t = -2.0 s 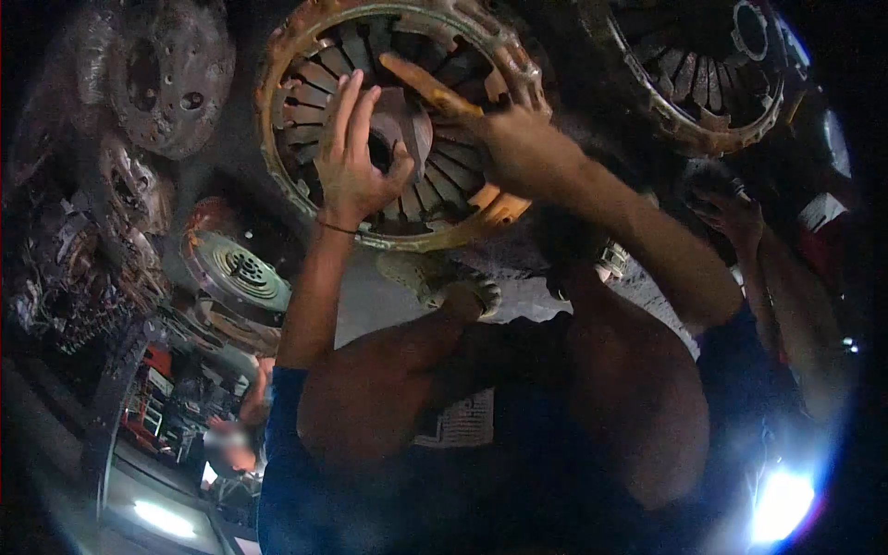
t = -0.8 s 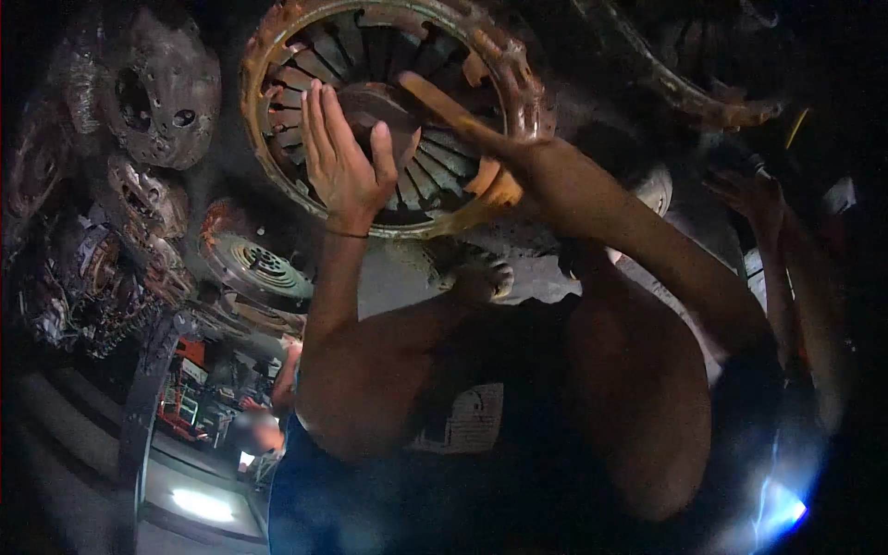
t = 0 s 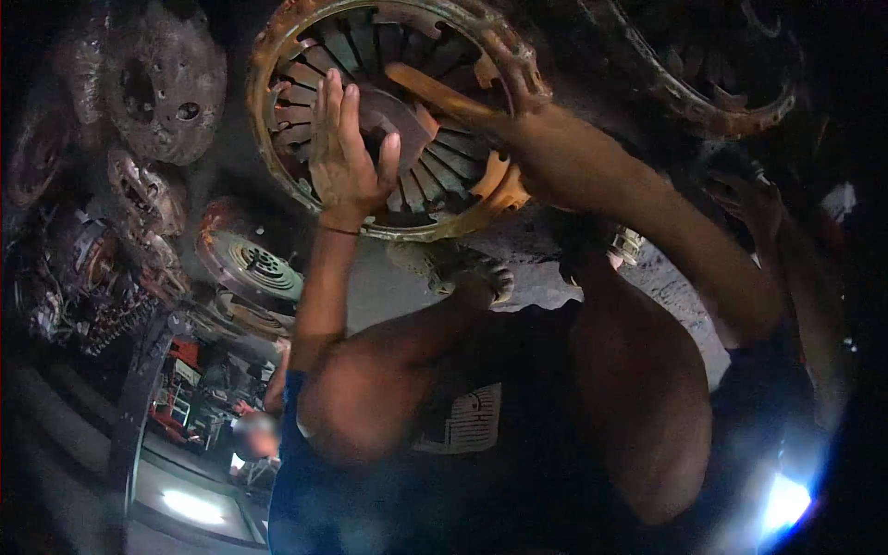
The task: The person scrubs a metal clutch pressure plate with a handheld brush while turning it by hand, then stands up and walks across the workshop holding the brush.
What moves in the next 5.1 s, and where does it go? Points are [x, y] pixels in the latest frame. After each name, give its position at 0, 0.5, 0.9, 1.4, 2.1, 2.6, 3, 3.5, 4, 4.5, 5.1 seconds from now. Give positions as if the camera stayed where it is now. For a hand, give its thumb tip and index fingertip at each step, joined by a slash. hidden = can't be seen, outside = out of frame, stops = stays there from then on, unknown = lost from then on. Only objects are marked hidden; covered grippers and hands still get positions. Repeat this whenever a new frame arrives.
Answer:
wire brush with yellow handle: [447, 99] [495, 159] [497, 159] [430, 98] [458, 113] [428, 99] [436, 99] [487, 152] [549, 130] [547, 138] [521, 123]
rusty clutch pressure plate: [398, 111] [399, 110] [399, 113] [398, 118] [398, 122] [400, 119] [401, 121] [403, 115] [397, 125] [393, 130] [394, 142]
left hand: [395, 136]/[354, 89] [400, 135]/[374, 86] [400, 135]/[373, 87] [399, 134]/[362, 83] [400, 140]/[360, 90] [395, 127]/[353, 79] [395, 130]/[361, 81] [400, 141]/[377, 86] [400, 140]/[383, 89] [395, 136]/[384, 93] [396, 144]/[383, 105]
right hand: [516, 168]/[479, 124] [554, 227]/[526, 173] [557, 226]/[517, 164] [488, 187]/[445, 110] [519, 196]/[477, 133] [488, 174]/[444, 118] [500, 157]/[456, 119] [549, 211]/[515, 177] [593, 219]/[576, 152] [586, 193]/[569, 138] [568, 205]/[529, 142]

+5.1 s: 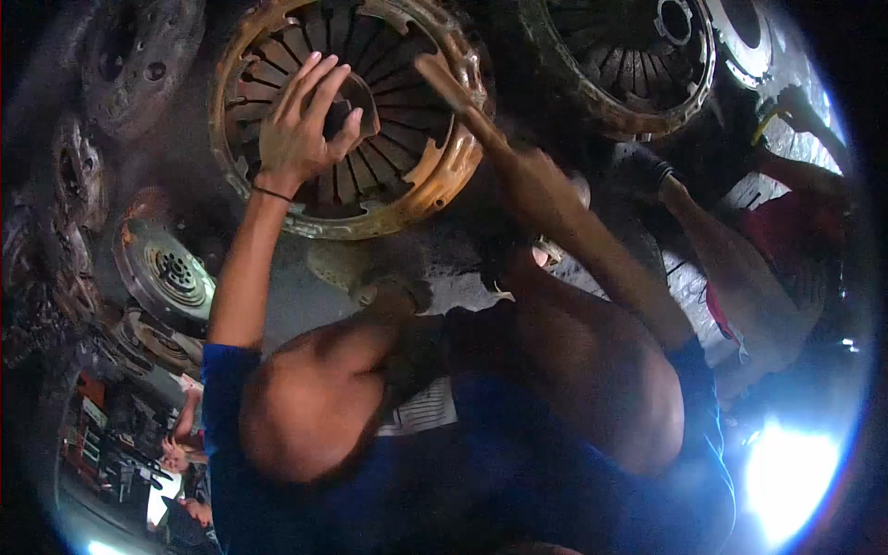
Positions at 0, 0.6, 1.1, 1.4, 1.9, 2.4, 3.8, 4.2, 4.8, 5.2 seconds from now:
wire brush with yellow handle: [463, 105] [448, 65] outside outside [435, 22] [460, 90] [473, 105] [465, 100] [473, 110] [472, 38]
rusty clutch pressure plate: [351, 108] [343, 106] [325, 114] [313, 111] [313, 115] [306, 109] stops
left hand: [353, 111]/[351, 74] [353, 104]/[348, 67] [351, 110]/[340, 72] [349, 111]/[339, 73] [352, 110]/[338, 77] [352, 107]/[341, 76] [350, 109]/[339, 76] [350, 107]/[338, 76] stops
right hand: [500, 183]/[470, 119] [475, 136]/[457, 70] [484, 1]/[464, 8] outside [455, 85]/[447, 34] [464, 166]/[457, 94] [467, 176]/[467, 108] [484, 163]/[460, 89] [468, 192]/[467, 112] [471, 100]/[464, 37]

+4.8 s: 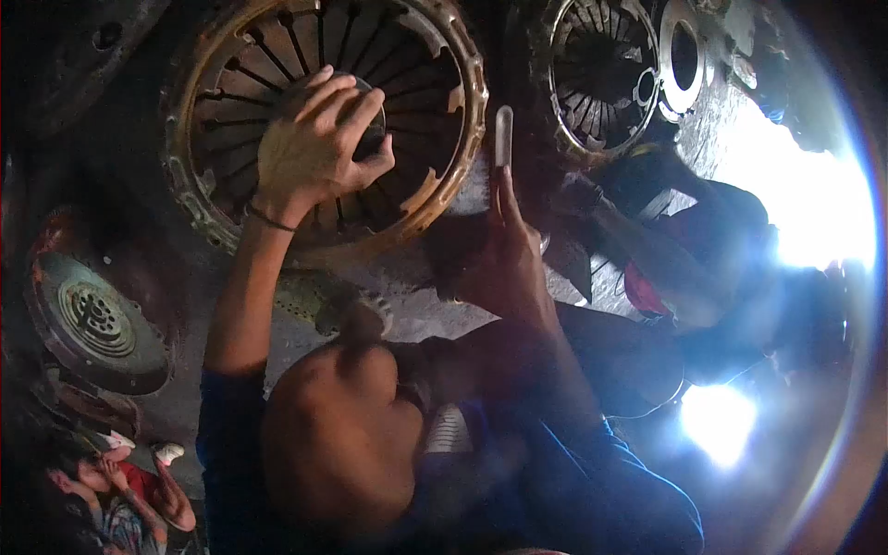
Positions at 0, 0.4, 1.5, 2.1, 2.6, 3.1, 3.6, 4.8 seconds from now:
wire brush with yellow handle: [504, 155] [531, 96] [528, 80] [511, 28] [518, 33] [480, 9] outside [452, 16]
left hand: [382, 129]/[376, 90] [387, 129]/[374, 92] [385, 131]/[377, 88] [386, 146]/[379, 96] [382, 136]/[376, 91] [378, 140]/[373, 99] [379, 148]/[383, 105] [378, 139]/[375, 95]
right hand: [484, 228]/[504, 158] [509, 149]/[527, 94] [502, 134]/[533, 82] [497, 68]/[511, 26] [514, 83]/[516, 28] [469, 51]/[470, 19] [493, 19]/outside [480, 87]/[467, 24]

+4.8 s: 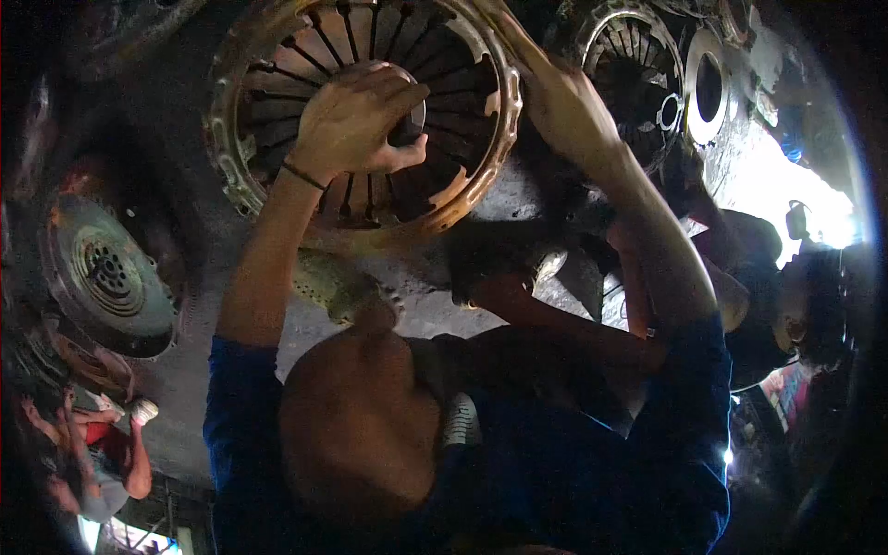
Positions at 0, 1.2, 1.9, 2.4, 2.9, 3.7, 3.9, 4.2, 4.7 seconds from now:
wire brush with yellow handle: [497, 25] [475, 20] [540, 64] [561, 170] [535, 188] [511, 182] [554, 149] [541, 120] [569, 114]
rusty clutch pressure plate: [364, 108] [372, 111] [383, 105] [396, 112] [413, 115] [406, 112] [408, 108] [416, 116] [425, 110]
right hand: [516, 92]/[509, 33] [485, 30]/[467, 13] [552, 108]/[558, 55] [585, 199]/[586, 195] [549, 229]/[548, 239] [497, 220]/[520, 187] [534, 184]/[555, 153] [507, 168]/[538, 134] [532, 160]/[577, 127]

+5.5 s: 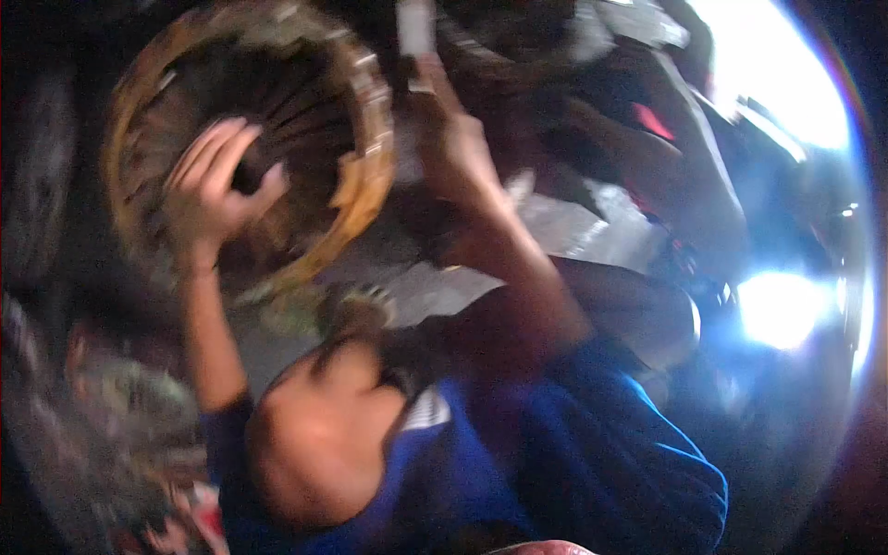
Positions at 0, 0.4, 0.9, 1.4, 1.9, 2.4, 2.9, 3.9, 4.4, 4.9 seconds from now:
wire brush with yellow handle: [418, 49] [387, 112] [395, 132] [373, 44] [382, 24] [352, 46] [351, 53] [379, 97] [372, 99] [379, 158]
rusty clutch pressure plate: [250, 150] [233, 162] [234, 166] [234, 165] [232, 165] [226, 168] [219, 177] stops
right hand: [417, 125]/[408, 117] [392, 176]/[404, 111] [399, 171]/[404, 123] [383, 90]/[380, 49] [391, 80]/[394, 23] [367, 108]/[365, 47] [363, 109]/[359, 57] [399, 152]/[390, 102] [410, 165]/[384, 109] [408, 213]/[396, 156]

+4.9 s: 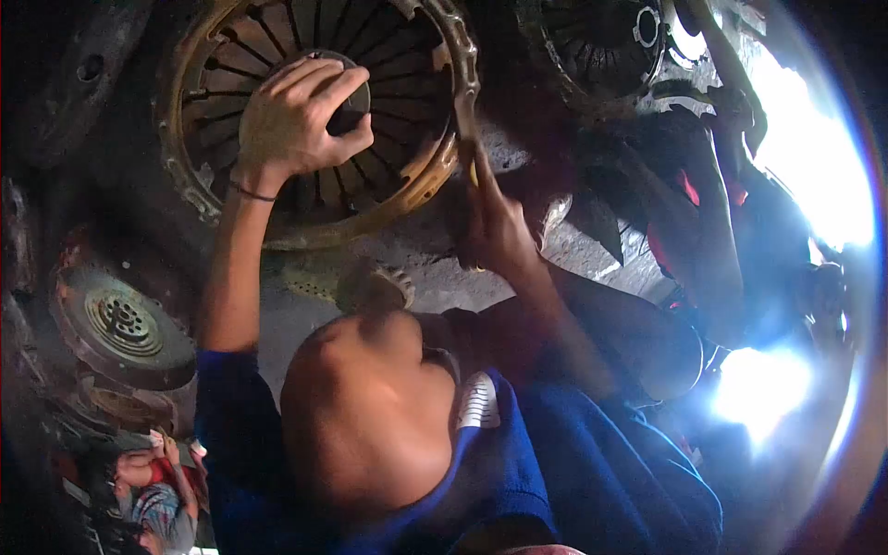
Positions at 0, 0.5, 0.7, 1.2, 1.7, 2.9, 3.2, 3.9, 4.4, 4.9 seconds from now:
wire brush with yellow handle: [468, 142] [507, 92] [489, 1] [512, 19] [494, 119] [486, 152] [474, 148] [479, 153] [468, 202] [497, 165]
rusty clutch pressure plate: [316, 100] [324, 91] [323, 94] [347, 85] [364, 82] [379, 85] [374, 85] [383, 94] [386, 90] [387, 84]
right hand: [477, 201]/[486, 144] [510, 123]/[516, 66] [498, 35]/outside [532, 58]/[524, 28] [490, 167]/[499, 128] [473, 190]/[492, 152] [457, 191]/[478, 155] [471, 191]/[488, 154] [465, 241]/[480, 203] [490, 211]/[504, 173]

